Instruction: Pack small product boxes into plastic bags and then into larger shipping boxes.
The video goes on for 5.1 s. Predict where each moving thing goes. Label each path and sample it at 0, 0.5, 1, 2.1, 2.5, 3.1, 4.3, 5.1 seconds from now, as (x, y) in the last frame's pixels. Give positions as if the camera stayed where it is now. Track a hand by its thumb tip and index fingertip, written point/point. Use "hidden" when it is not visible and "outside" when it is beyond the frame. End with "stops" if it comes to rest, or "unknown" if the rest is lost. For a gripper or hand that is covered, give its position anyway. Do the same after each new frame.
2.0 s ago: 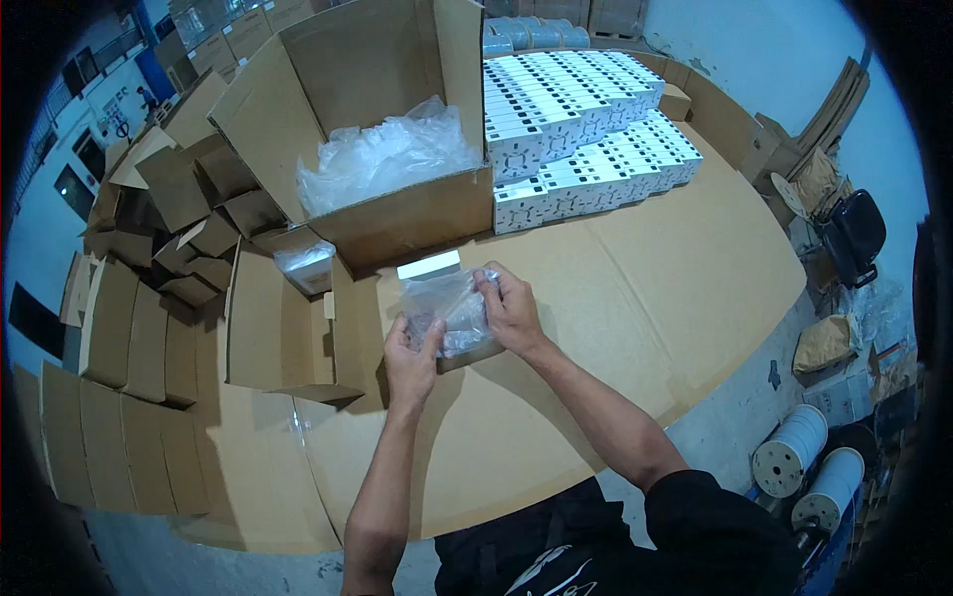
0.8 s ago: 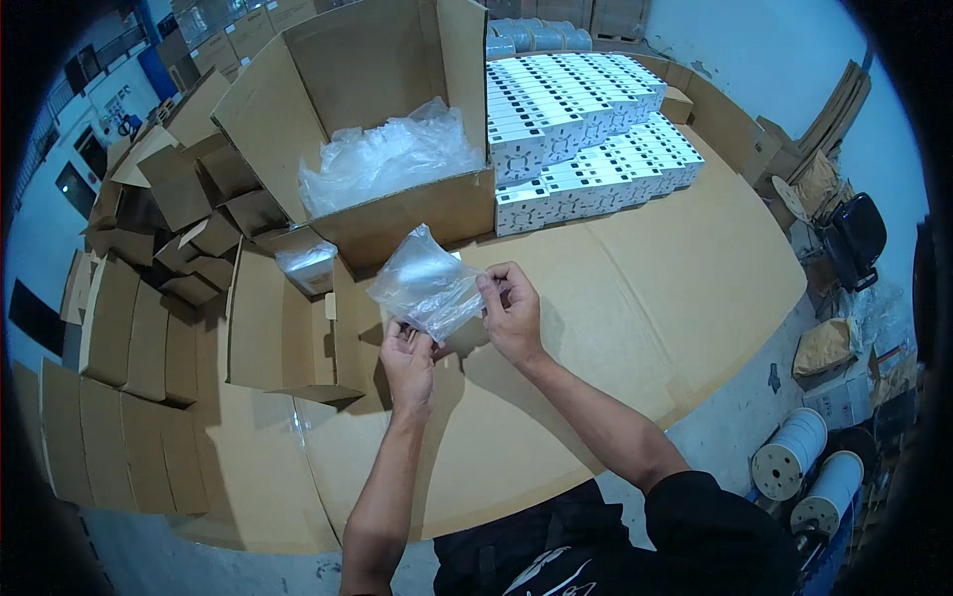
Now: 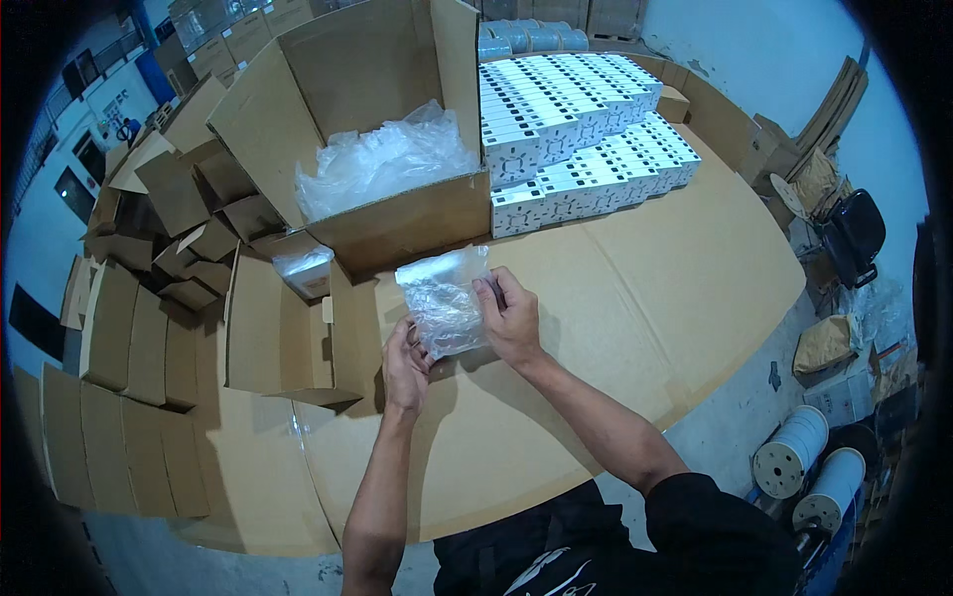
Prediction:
clear plastic bag: (445, 304) (444, 309) (441, 315) (437, 326) (434, 323) (430, 310) (428, 321) (433, 325)
small white box with red logo: (429, 277) (429, 277) (429, 277) (429, 277) (429, 277) (429, 277) (434, 254) (441, 276)
left hand: (423, 327)/(422, 311) (414, 335)/(408, 318) (450, 338)/(430, 311) (451, 337)/(432, 311) (455, 342)/(440, 317) (445, 338)/(428, 318) (441, 349)/(422, 322) (441, 348)/(422, 317)
right hand: (476, 282)/(483, 293) (477, 284)/(483, 291) (488, 266)/(483, 270) (445, 331)/(433, 312) (433, 292)/(420, 285) (460, 281)/(444, 253) (466, 255)/(476, 242) (468, 252)/(477, 243)

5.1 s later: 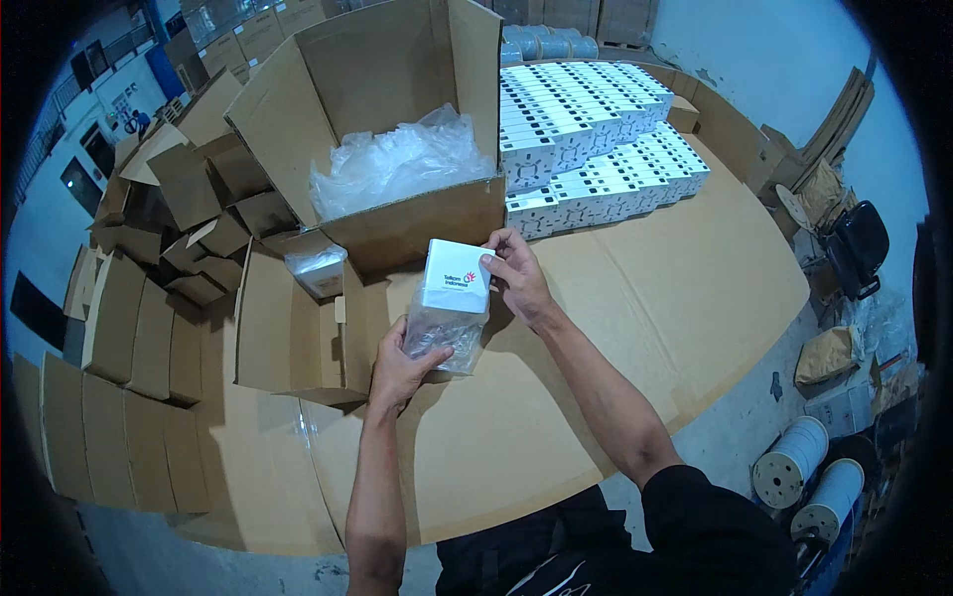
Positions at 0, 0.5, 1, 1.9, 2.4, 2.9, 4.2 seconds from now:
clear plastic bag: (445, 328) (442, 325) (431, 308) (432, 303) (430, 302) (435, 312) (443, 309)
small white box with red logo: (457, 279) (443, 303) (427, 295) (433, 309) (431, 312) (437, 318) (447, 313)
left hand: (453, 350)/(434, 319) (449, 341)/(435, 320) (409, 303)/(418, 300) (388, 293)/(406, 278) (389, 293)/(397, 274) (417, 305)/(414, 302) (432, 313)/(428, 295)
right hand: (483, 256)/(491, 247) (465, 278)/(472, 271) (452, 285)/(448, 281) (462, 273)/(445, 270) (444, 301)/(438, 269) (453, 302)/(450, 299) (464, 309)/(455, 290)

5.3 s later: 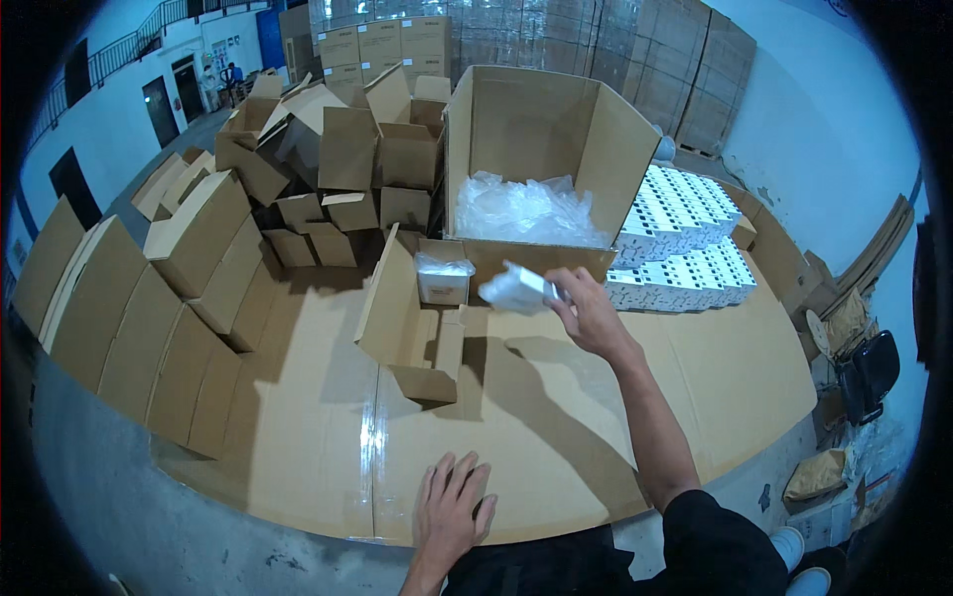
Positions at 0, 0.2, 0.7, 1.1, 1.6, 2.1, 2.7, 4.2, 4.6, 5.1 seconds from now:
clear plastic bag: (515, 291) (457, 265) (443, 270) (432, 280) (442, 280) (454, 276) stops
small white box with red logo: (526, 291) (466, 268) (446, 274) (435, 285) (441, 284) (451, 285) stops
left hand: (492, 495)/(488, 467) (476, 496)/(477, 479) (475, 495)/(475, 480) (473, 497)/(474, 481) (464, 489)/(467, 468) (471, 468)/(489, 444) (518, 357)/(531, 349) (518, 329)/(519, 325) (526, 335)/(515, 311) (521, 342)/(519, 321)
right hand: (552, 305)/(549, 287) (501, 275)/(501, 256) (469, 271)/(467, 257) (456, 287)/(454, 278) (458, 302)/(457, 277) (583, 332)/(582, 329) (708, 237)/(710, 222) (579, 343)/(578, 322) (561, 340)/(567, 322) (563, 345)/(567, 321)

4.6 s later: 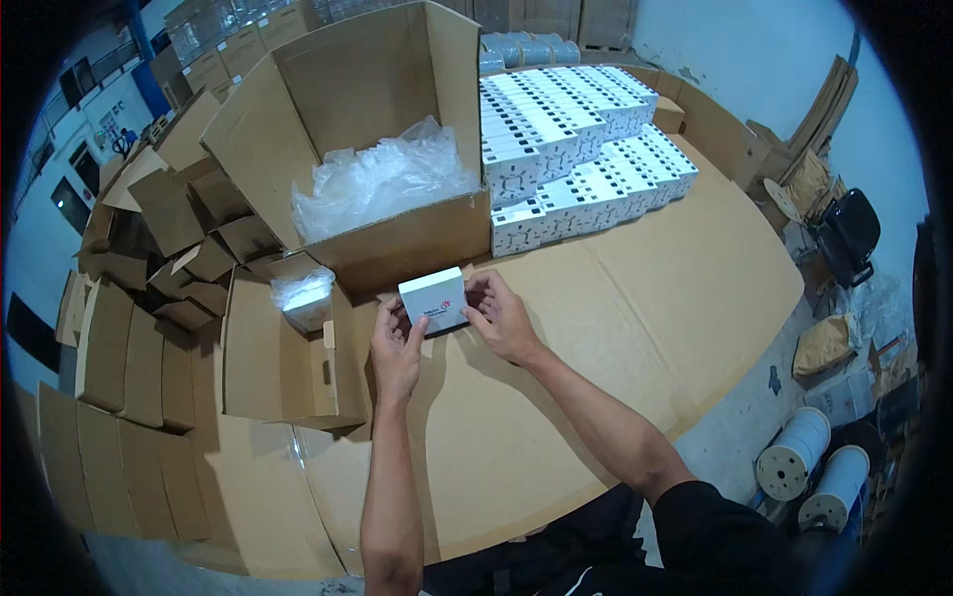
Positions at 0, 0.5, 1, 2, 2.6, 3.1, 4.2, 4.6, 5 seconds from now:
clear plastic bag: hidden hidden hidden (339, 164) (407, 258) (446, 379) (460, 369) (465, 369) (448, 376)
left hand: (424, 317)/(405, 294) (425, 325)/(415, 303) (384, 285)/(375, 276) (348, 146)/(336, 145) (383, 242)/(379, 244) (439, 350)/(430, 353) (429, 345)/(434, 349) (437, 344)/(437, 354) (390, 342)/(400, 352)
right hand: (467, 309)/(467, 287) (472, 313)/(467, 285) (497, 307)/(486, 281) (499, 307)/(490, 292) (505, 298)/(501, 294) (453, 374)/(455, 355) (464, 352)/(463, 332) (469, 326)/(467, 334) (474, 327)/(467, 323)

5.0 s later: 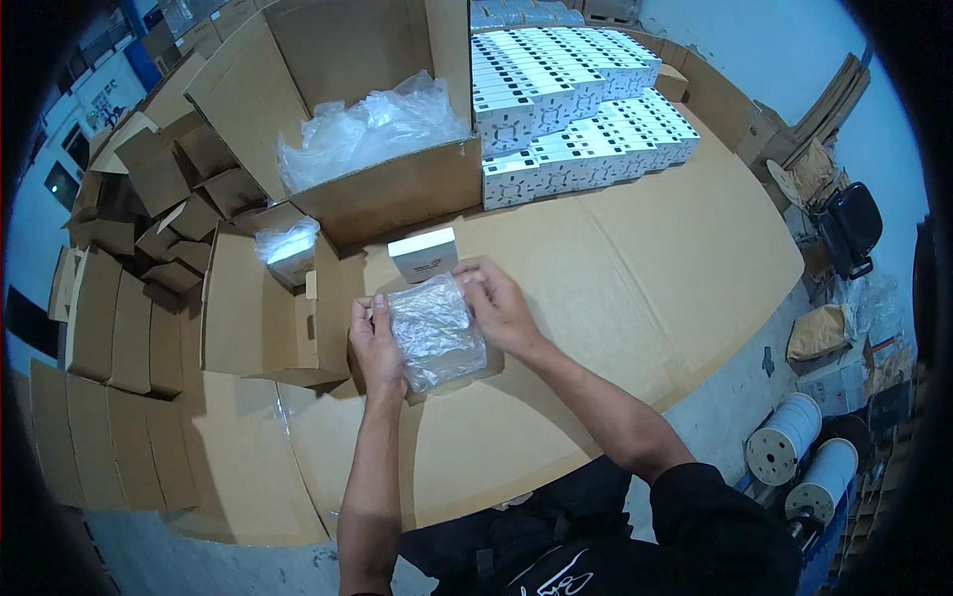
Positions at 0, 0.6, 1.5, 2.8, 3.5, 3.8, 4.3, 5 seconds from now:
clear plastic bag: (435, 332) (440, 277) (446, 319) (437, 315) (438, 319) (440, 321) (431, 314) (430, 310)
left hand: (376, 297)/(385, 308) (377, 305)/(385, 305) (411, 298)/(415, 311) (432, 319)/(423, 308) (456, 332)/(441, 315) (457, 333)/(441, 314) (444, 328)/(427, 305) (446, 335)/(421, 308)
right hand: (462, 282)/(455, 277) (471, 280)/(468, 287) (469, 280)/(466, 292) (465, 280)/(463, 289) (442, 297)/(442, 278) (446, 294)/(444, 279) (440, 323)/(437, 300) (431, 275)/(417, 274)

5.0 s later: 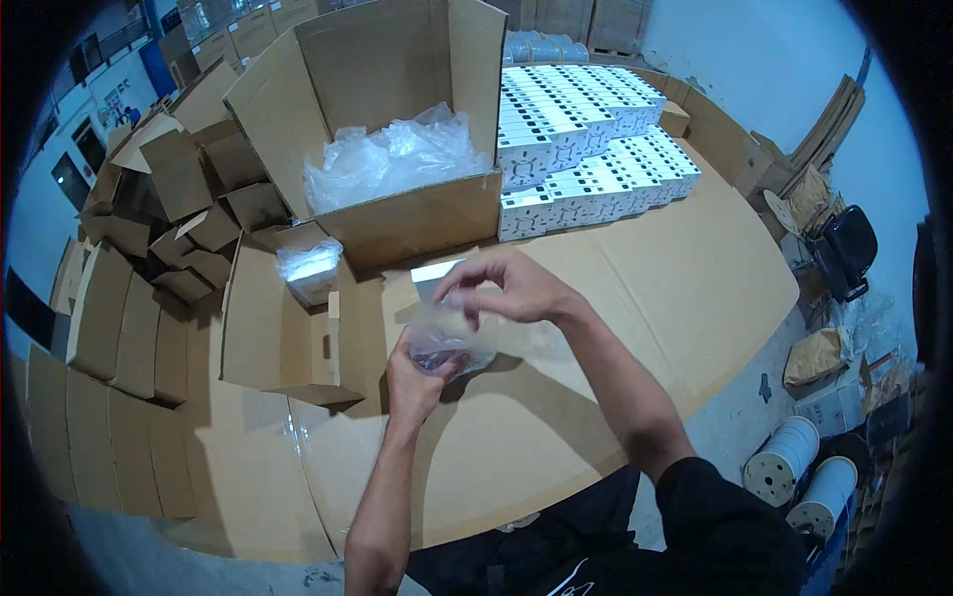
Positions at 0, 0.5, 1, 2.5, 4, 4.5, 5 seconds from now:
small white box with red logo: (441, 280) (441, 280) (472, 236) (437, 304) (446, 309) stops
clear plastic bag: (450, 334) (447, 327) (449, 333) (440, 321) (442, 303) stops
left hand: (462, 359)/(438, 332) (460, 359)/(435, 328) (459, 365)/(435, 327) (435, 318)/(431, 313) (425, 298)/(419, 275) (421, 299)/(420, 301) (416, 293)/(407, 298)
right hand: (457, 300)/(442, 298) (471, 288)/(460, 256) (492, 254)/(508, 238) (465, 277)/(465, 269) (461, 292)/(452, 264) (462, 289)/(462, 289) (466, 289)/(465, 255)

